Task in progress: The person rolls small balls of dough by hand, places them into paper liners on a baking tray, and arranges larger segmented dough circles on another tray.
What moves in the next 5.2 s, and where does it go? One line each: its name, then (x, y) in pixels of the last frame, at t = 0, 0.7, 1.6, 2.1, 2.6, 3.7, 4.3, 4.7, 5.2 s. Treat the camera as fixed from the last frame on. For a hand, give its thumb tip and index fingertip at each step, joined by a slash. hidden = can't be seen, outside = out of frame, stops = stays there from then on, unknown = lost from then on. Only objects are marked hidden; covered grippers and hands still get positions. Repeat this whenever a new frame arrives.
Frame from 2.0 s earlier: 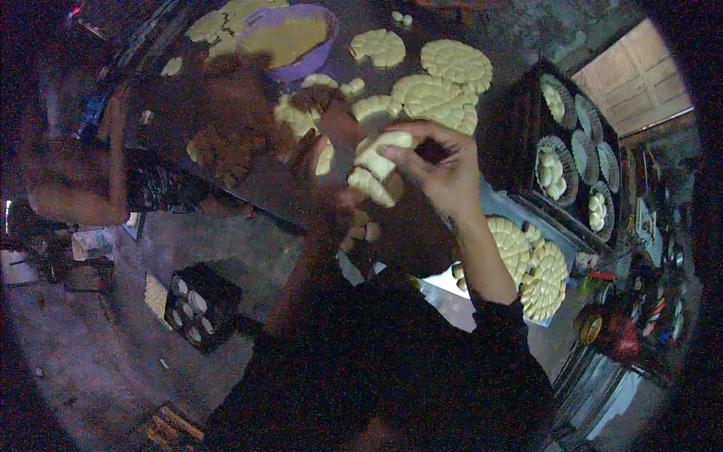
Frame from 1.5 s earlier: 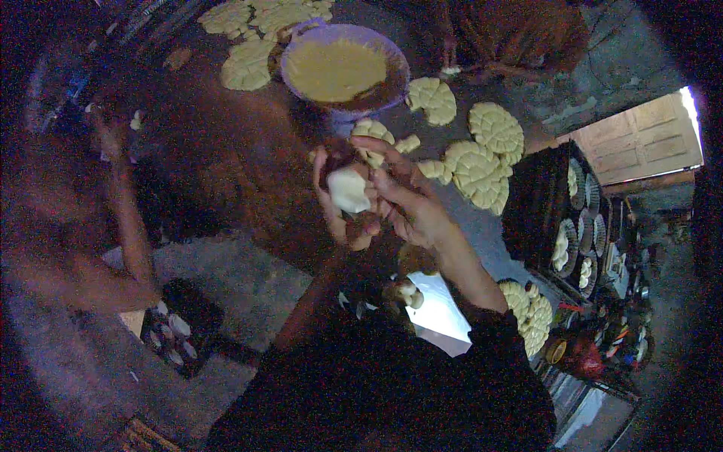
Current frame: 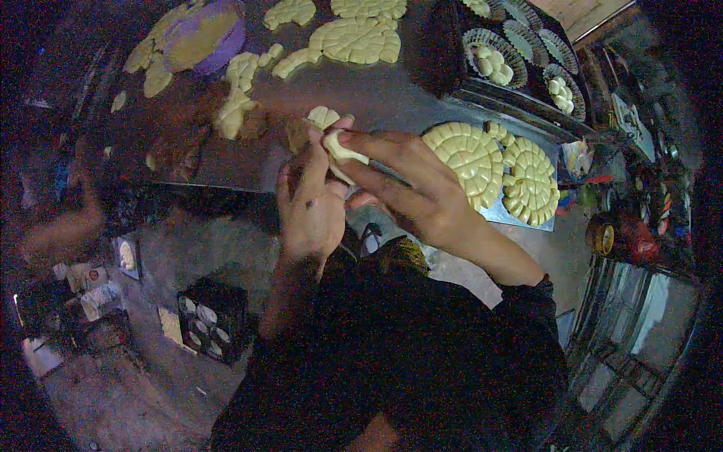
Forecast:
cluster of dough balls: hidden hidden (310, 168) (308, 140) (517, 30) (507, 28) stops
small dough piece: (341, 151) (257, 201) hidden hidden hidden hidden hidden hidden hidden
small dough piece: hidden hidden hidden hidden hidden (411, 110) (179, 107) (219, 48) (202, 72)
small dough piece: hidden hidden hidden hidden hidden (508, 127) (358, 71) stops
left hand: (319, 143)/(338, 126) (250, 184)/(259, 157) (311, 193)/(304, 152) (259, 143)/(256, 132) (285, 140)/(283, 130) (413, 120)/(418, 102) (168, 111)/(185, 73) (187, 111)/(207, 94) (190, 115)/(207, 96)
right hand: (371, 200)/(354, 168) (252, 242)/(241, 132) (344, 189)/(351, 179) (297, 151)/(302, 138) (531, 28)/(507, 25) (499, 121)/(506, 117) (198, 87)/(206, 54) (229, 55)/(225, 41) (208, 65)/(200, 50)

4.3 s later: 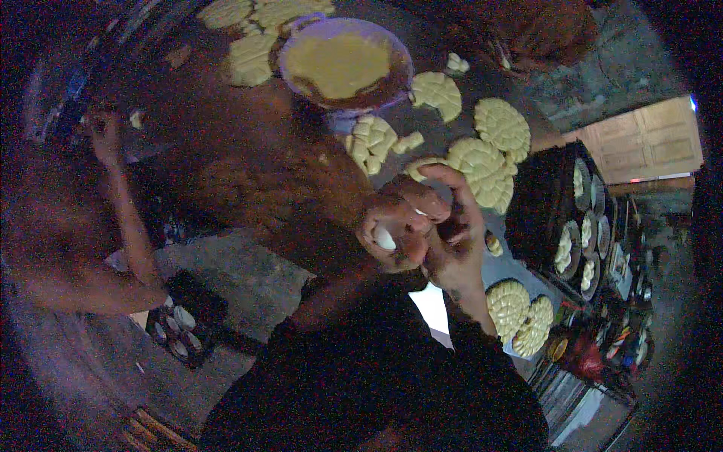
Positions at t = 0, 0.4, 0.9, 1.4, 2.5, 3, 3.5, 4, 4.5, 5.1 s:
small dough piece: (384, 237) (366, 99) (364, 145) (485, 263) (464, 311) (425, 285) (448, 285) stops
small dough piece: hidden hidden hidden hidden (487, 236) (487, 236) (491, 236) (504, 282) (370, 256) (356, 102)
left hand: (393, 259)/(427, 216) (335, 190)/(365, 183) (335, 195)/(363, 183) (470, 270)/(470, 246) (454, 287)/(464, 275) (413, 273)/(417, 256) (467, 241)/(481, 217) (493, 279)/(493, 267) (410, 232)/(414, 198) (334, 177)/(344, 167)
right hand: (408, 219)/(425, 170) (374, 116)/(375, 93) (377, 142)/(370, 106) (473, 285)/(491, 258) (446, 324)/(463, 309) (414, 287)/(433, 271) (482, 229)/(490, 220) (498, 286)/(507, 275) (381, 238)/(399, 180) (360, 98)/(361, 86)

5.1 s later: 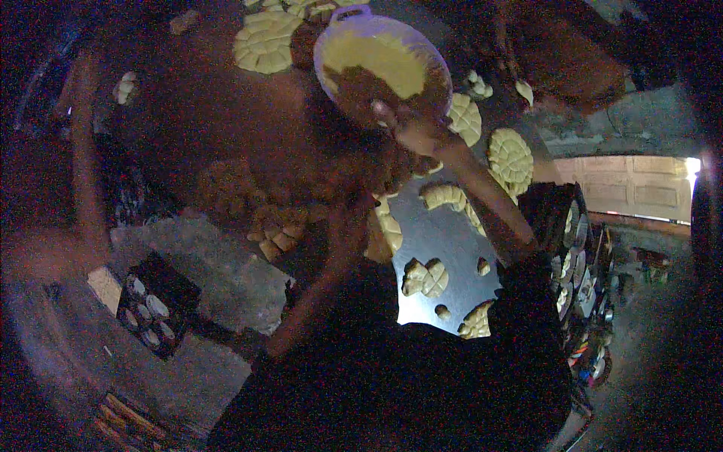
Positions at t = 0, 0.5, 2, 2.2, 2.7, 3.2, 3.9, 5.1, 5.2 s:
small dough piece: (382, 113) (459, 246) (502, 290) (463, 283) (447, 296) stops
small dough piece: (482, 267) (482, 267) (482, 267) (482, 267) (482, 267) (451, 268) (435, 292) (450, 252) (465, 263)
left hand: (359, 200)/(364, 185) (421, 222)/(438, 212) (503, 278)/(507, 275) (471, 273)/(471, 268) (423, 251)/(422, 247) (443, 270)/(443, 259) (457, 291)/(474, 251) (417, 237)/(429, 219) (431, 251)/(442, 230)
right hand: (389, 111)/(390, 96) (476, 251)/(482, 224) (494, 304)/(524, 282) (476, 284)/(487, 265) (459, 263)/(465, 254) (450, 255)/(452, 243) (440, 243)/(447, 216) (472, 255)/(474, 230) (475, 275)/(482, 251)

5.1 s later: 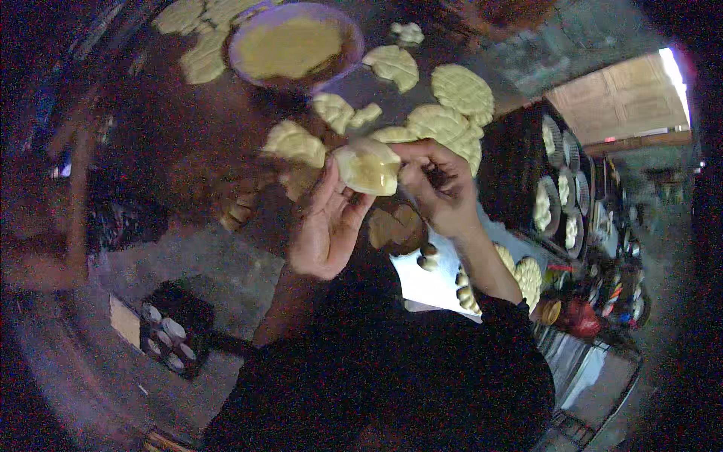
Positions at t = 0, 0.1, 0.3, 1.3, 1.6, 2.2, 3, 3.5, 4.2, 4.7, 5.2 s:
small dough piece: (367, 167) (388, 175) (444, 214) (465, 291) (415, 266) (416, 250) hidden hidden hidden hidden hidden
segmented dough slab: (395, 227) (395, 227) (395, 227) (395, 227) (395, 227) (395, 227) (400, 217) (376, 173) (357, 197) (408, 207) hidden
oblong dough piece: hidden hidden hidden hidden hidden hidden (460, 270) (577, 225) (451, 195) stops
left hand: (331, 163)/(354, 150) (346, 171)/(367, 155) (436, 235)/(437, 204) (453, 275)/(462, 263) (408, 260)/(405, 267) (364, 202)/(366, 195) (376, 212)/(381, 192) (380, 162)/(381, 165) (342, 219)/(337, 212) (408, 219)/(407, 191) (423, 273)/(424, 243)
right hand: (395, 166)/(390, 139) (412, 189)/(409, 160) (443, 244)/(448, 218) (468, 309)/(482, 288) (409, 275)/(427, 255) (427, 258)/(441, 246) (453, 265)/(458, 259) (573, 225)/(579, 208) (375, 189)/(379, 171) (419, 209)/(413, 207) (478, 269)/(487, 253)

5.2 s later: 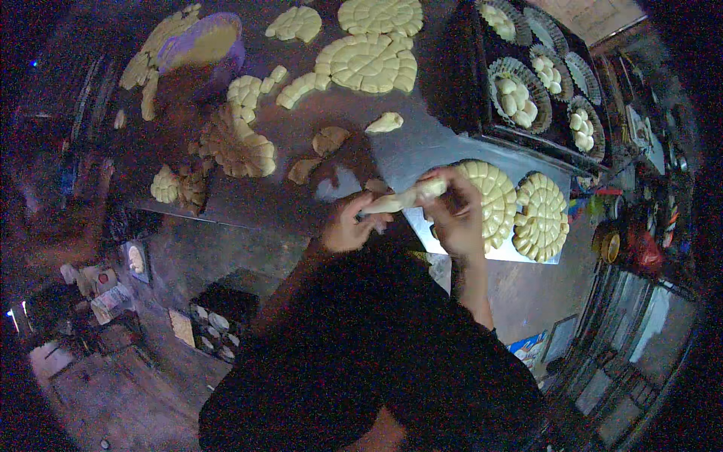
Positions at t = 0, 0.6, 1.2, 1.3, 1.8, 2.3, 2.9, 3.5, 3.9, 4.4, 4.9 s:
small dough piece: (425, 190) (410, 141) stops
small dough piece: hidden (329, 145) (425, 155) (403, 153) (276, 193) (222, 77) (231, 127) (366, 206) (346, 243) (317, 221) (359, 193)
left hand: (380, 218)/(376, 185) (306, 145)/(302, 102) (382, 153)/(379, 124) (398, 161)/(397, 135) (314, 226)/(306, 173) (227, 149)/(241, 137) (214, 131)/(245, 114) (349, 190)/(369, 168) (357, 233)/(363, 198) (315, 212)/(331, 213) (322, 190)/(323, 183)
right hand: (417, 199)/(425, 176) (332, 141)/(335, 126) (428, 161)/(433, 151) (416, 163)/(424, 146) (287, 180)/(291, 131) (231, 80)/(230, 69) (248, 119)/(250, 87) (381, 249)/(374, 228) (377, 238)/(375, 231) (314, 237)/(319, 205) (382, 188)/(376, 172)

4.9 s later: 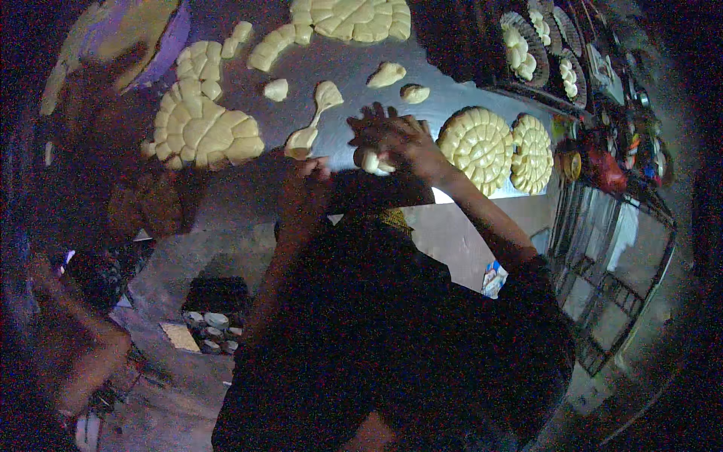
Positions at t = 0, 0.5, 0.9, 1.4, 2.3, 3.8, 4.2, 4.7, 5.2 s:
small dough piece: (415, 94) (413, 105) (395, 158) (158, 152) (215, 134) (327, 218) (379, 172) (374, 177) hidden
stretched dough piece: (302, 140) (302, 140) (302, 140) (302, 140) (302, 140) (302, 140) (302, 135) (322, 230) (300, 255)
left hand: (327, 167)/(324, 157) (351, 149)/(342, 139) (377, 164)/(363, 145) (187, 130)/(185, 115) (177, 150)/(206, 113) (320, 216)/(339, 206) (298, 124)/(294, 109) (313, 227)/(303, 214) (278, 285)/(240, 184)
right hand: (389, 151)/(382, 135) (422, 102)/(416, 94) (394, 158)/(396, 137) (142, 138)/(134, 112) (240, 153)/(223, 100) (321, 233)/(343, 195) (383, 176)/(396, 172) (323, 242)/(318, 218) (325, 215)/(312, 184)

